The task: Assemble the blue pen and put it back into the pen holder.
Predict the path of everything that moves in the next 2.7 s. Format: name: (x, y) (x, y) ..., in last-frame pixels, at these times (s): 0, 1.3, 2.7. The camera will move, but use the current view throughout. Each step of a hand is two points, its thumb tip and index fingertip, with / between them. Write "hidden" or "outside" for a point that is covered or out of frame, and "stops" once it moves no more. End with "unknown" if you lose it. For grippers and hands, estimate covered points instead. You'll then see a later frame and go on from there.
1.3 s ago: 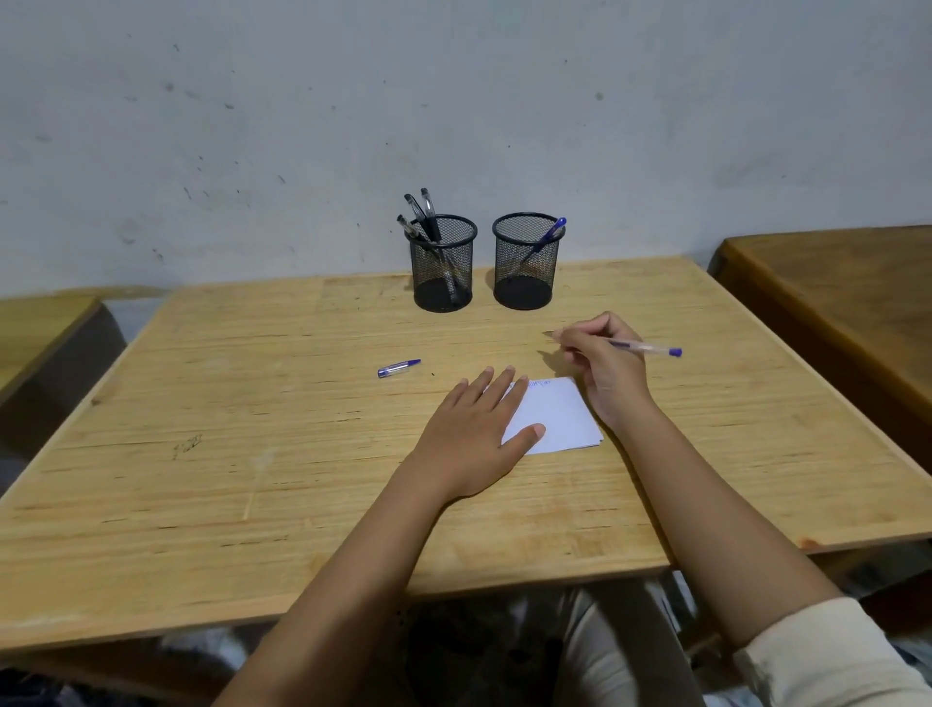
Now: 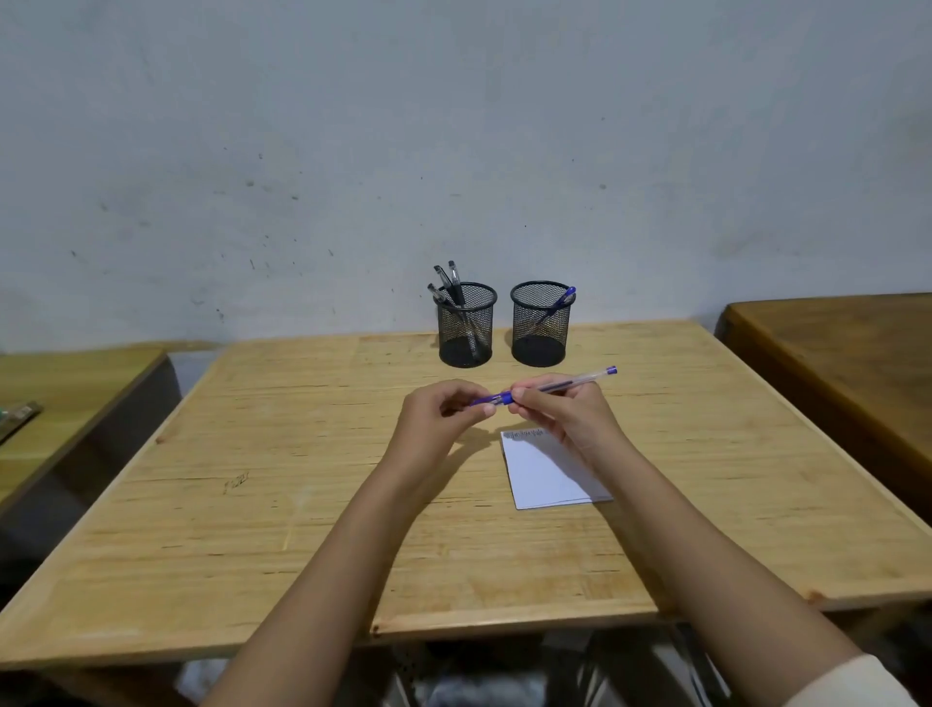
blue ballpoint pen: (550, 386) (565, 368) (561, 303)
blue pen cap: (484, 399) (530, 329) (576, 277)
left hand: (497, 408)/(496, 399) (532, 330)/(534, 311) (549, 297)/(510, 283)
right hand: (515, 396)/(513, 389) (575, 396)/(565, 382) (554, 292)/(554, 302)

